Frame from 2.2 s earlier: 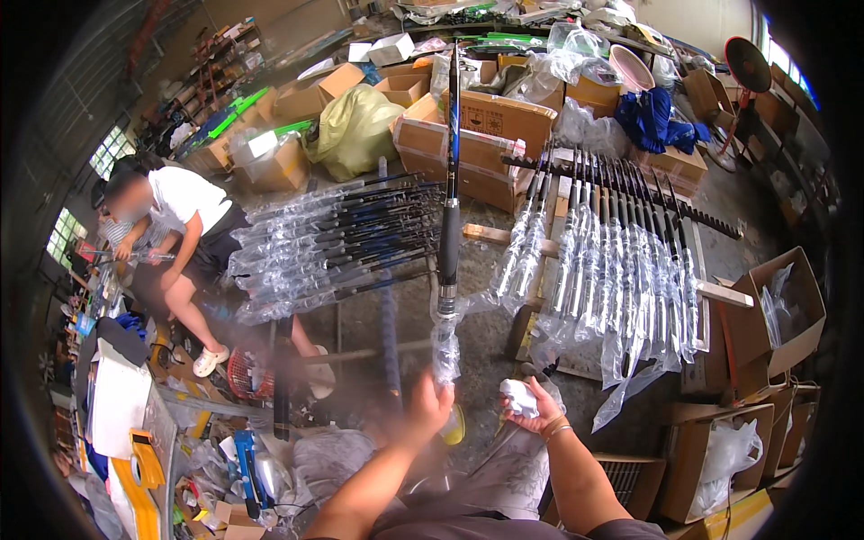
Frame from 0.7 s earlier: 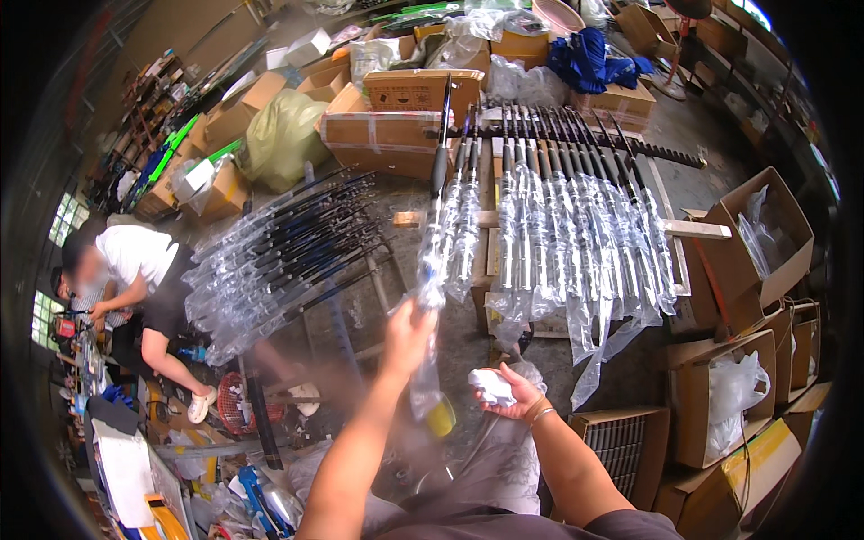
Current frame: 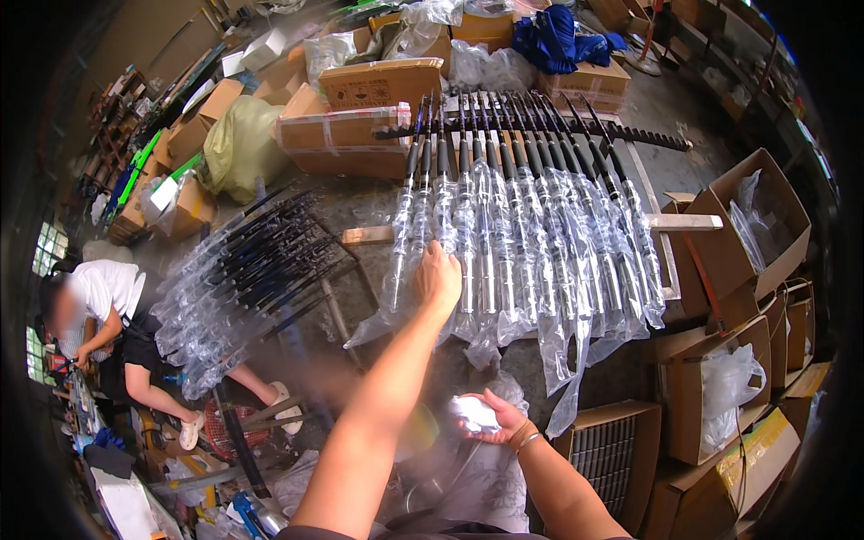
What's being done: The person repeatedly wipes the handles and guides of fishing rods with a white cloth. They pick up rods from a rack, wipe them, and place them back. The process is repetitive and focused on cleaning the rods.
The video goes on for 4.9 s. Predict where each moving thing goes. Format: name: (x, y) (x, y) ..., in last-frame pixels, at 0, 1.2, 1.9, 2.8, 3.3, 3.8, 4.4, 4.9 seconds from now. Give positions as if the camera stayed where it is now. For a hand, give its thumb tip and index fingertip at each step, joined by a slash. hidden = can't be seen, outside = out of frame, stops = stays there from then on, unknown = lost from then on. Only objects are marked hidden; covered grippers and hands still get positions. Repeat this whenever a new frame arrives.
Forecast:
fishing rod with plastic-wrapped handle: (424, 200) (426, 200) (308, 289) (320, 295) (419, 202) (427, 207) stops
left hand: (452, 255)/(438, 250) (436, 255)/(419, 257) (356, 382)/(334, 369) (367, 387)/(353, 372) (431, 268)/(416, 268) (437, 277)/(410, 260) (497, 315)/(491, 283) (495, 300)/(487, 272)
right hand: (489, 388)/(456, 399) (483, 387)/(454, 399) (470, 379)/(445, 394) (468, 386)/(445, 397) (485, 385)/(457, 395) stops

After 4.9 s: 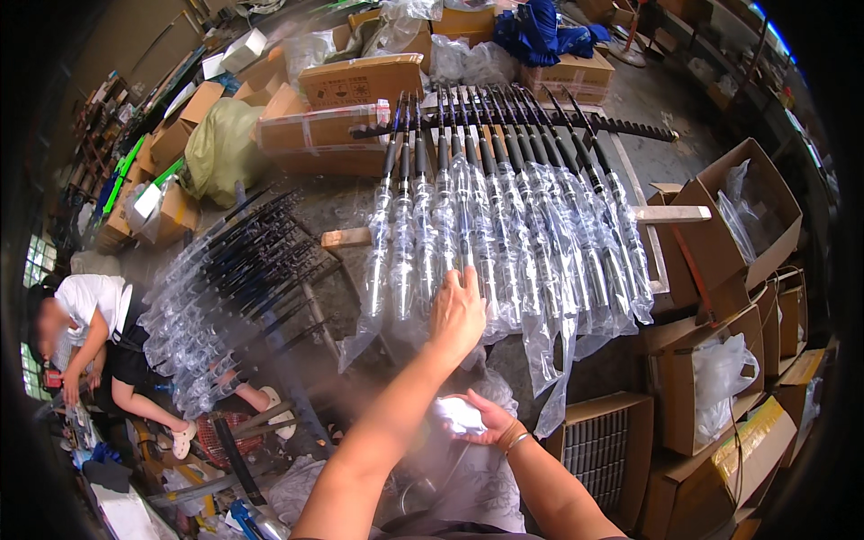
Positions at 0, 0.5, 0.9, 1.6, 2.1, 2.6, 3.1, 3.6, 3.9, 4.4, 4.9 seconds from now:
white cloth: (459, 416) (460, 415) (460, 414) (463, 413) (461, 410) (462, 407) (463, 407) (462, 407) (433, 417) (331, 438) (343, 449)
fishing rod with plastic-wrapped handle: (462, 196) (463, 195) (461, 186) (445, 189) (411, 214) (415, 253) (294, 336) (293, 355) (312, 360) (309, 421) (319, 427)
left hand: (478, 299)/(469, 271) (475, 292)/(467, 245) (480, 263)/(454, 253) (455, 351)/(443, 339) (437, 376)/(430, 365) (413, 433)/(429, 416) (381, 452)/(379, 455) (378, 469)/(377, 471) (373, 462)/(368, 466) (360, 509)/(347, 508) (372, 513)/(362, 509)
right hand: (470, 389)/(441, 399) (469, 388)/(439, 399) (470, 387)/(440, 399) (470, 384)/(441, 397) (469, 382)/(443, 394) (472, 382)/(446, 396) (475, 378)/(447, 391) (472, 379)/(446, 391) (429, 409)/(417, 397) (311, 430)/(308, 420) (319, 430)/(313, 429)

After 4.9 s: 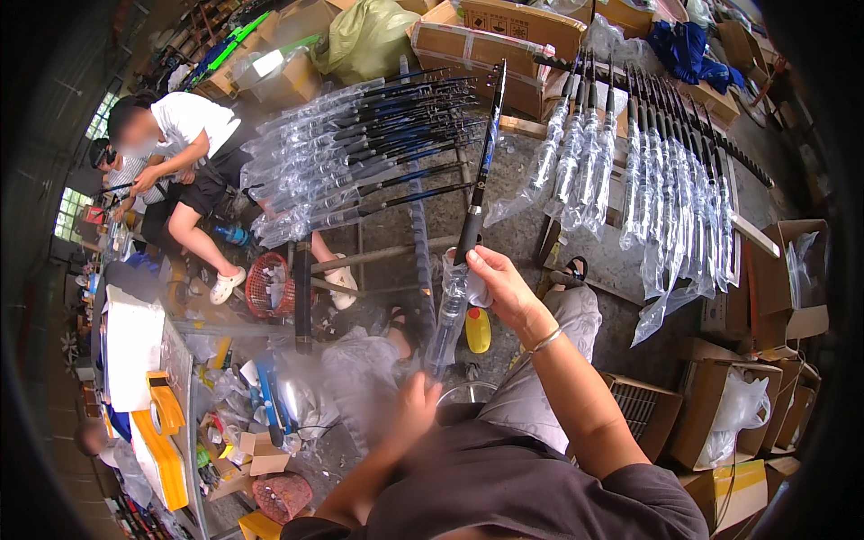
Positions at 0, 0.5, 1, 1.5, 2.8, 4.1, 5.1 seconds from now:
white cloth: (478, 285) (480, 286) (478, 281) (476, 283) (474, 292) (516, 296) (567, 308)
fishing rod with plastic-wrapped handle: (463, 256) (466, 258) (464, 258) (461, 259) (462, 274) (448, 253) (344, 227)
left hand: (438, 387)/(427, 381) (446, 386)/(434, 379) (448, 387)/(439, 380) (453, 390)/(444, 382) (462, 392)/(458, 388) (444, 374)/(439, 367) (373, 339)/(370, 340)
right hand: (469, 255)/(453, 259) (473, 256)/(456, 260) (464, 260)/(461, 266) (459, 261)/(459, 270) (449, 277)/(463, 282) (515, 274)/(504, 277) (586, 284)/(563, 286)

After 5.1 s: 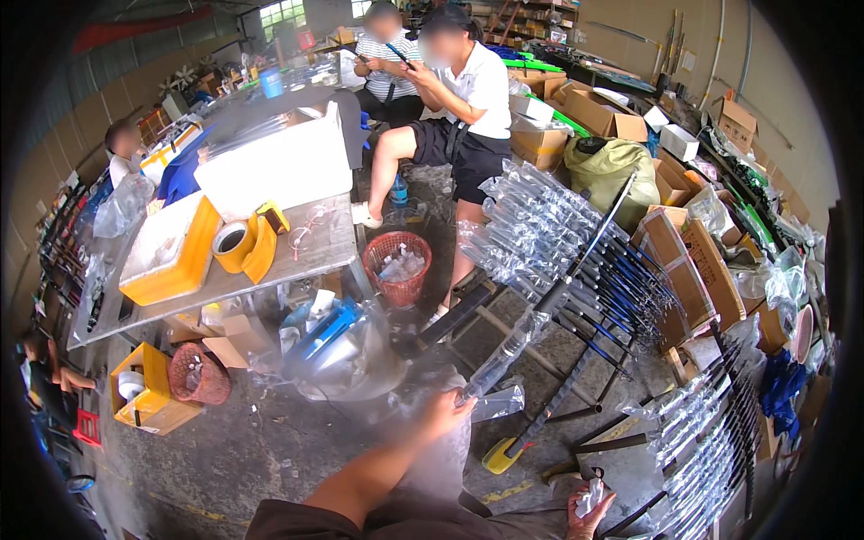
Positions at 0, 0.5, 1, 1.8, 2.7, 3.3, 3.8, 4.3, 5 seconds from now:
fishing rod with plastic-wrapped handle: (541, 315) (526, 302) (531, 304) (533, 310) (555, 344) (556, 345) (547, 334) (537, 320) (517, 303)

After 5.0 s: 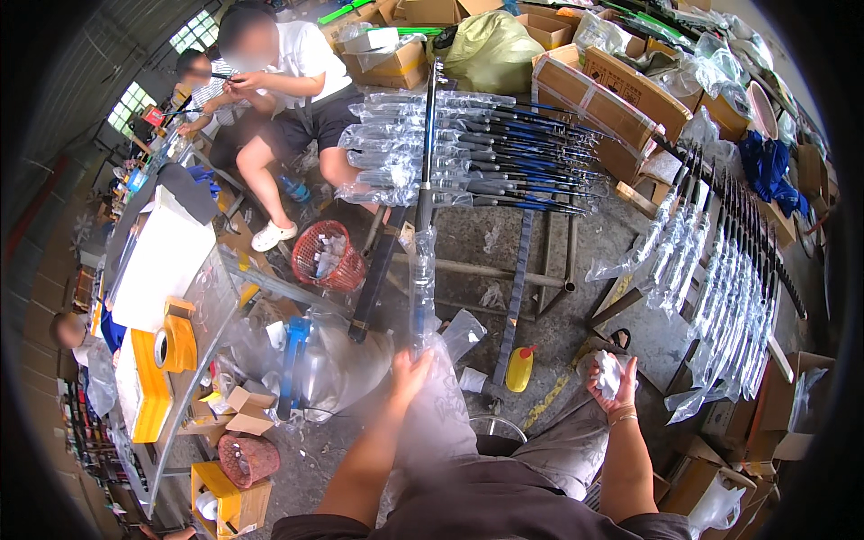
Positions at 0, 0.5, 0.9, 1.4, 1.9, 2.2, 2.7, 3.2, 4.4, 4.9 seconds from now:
fishing rod with plastic-wrapped handle: (424, 232) (397, 233) (315, 228) (298, 200) (294, 183) stops
left hand: (429, 352)/(425, 362) (424, 350)/(421, 360) (389, 325)/(389, 333) (366, 256)/(367, 269) (356, 230)/(358, 244) (358, 224)/(358, 241) (368, 215)/(364, 233) stops
right hand: (635, 354)/(610, 355) (637, 356)/(610, 356) (641, 358)/(614, 358) (644, 361)/(616, 360) (642, 360)/(614, 358) (643, 361)/(614, 359) (648, 366)/(620, 365) (650, 359)/(620, 362) stops

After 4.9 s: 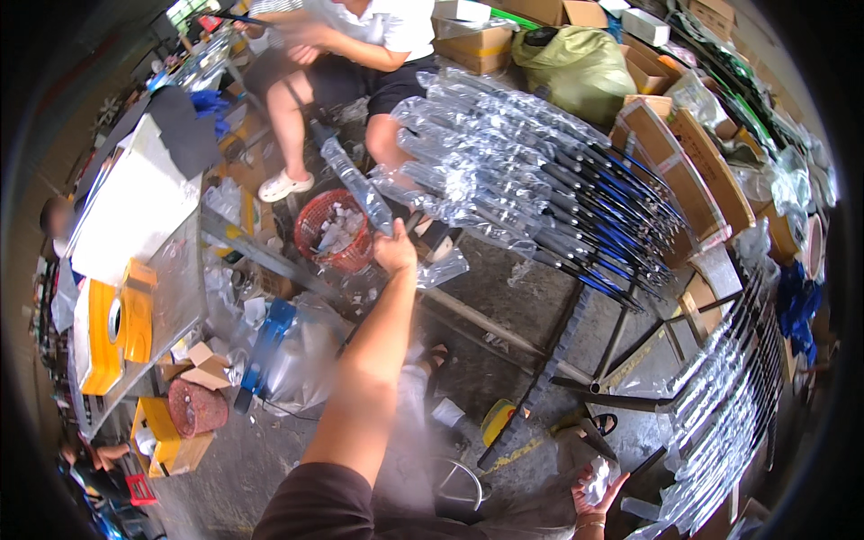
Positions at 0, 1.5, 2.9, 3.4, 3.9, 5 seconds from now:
white cloth: (595, 479) (594, 499) (599, 501) (600, 499) (601, 500) (751, 480)
fishing rod with plastic-wrapped handle: (328, 146) (744, 367) (731, 367) (731, 368) (734, 375) (733, 377)
left hand: (400, 220)/(391, 234) (705, 425)/(694, 427) (701, 406)/(700, 390) (696, 415)/(702, 392) (697, 423)/(711, 406) (574, 505)/(584, 501)
right hand: (629, 472)/(604, 463) (619, 497)/(609, 483) (622, 499)/(613, 486) (621, 499)/(612, 484) (625, 499)/(614, 484) (750, 475)/(751, 473)

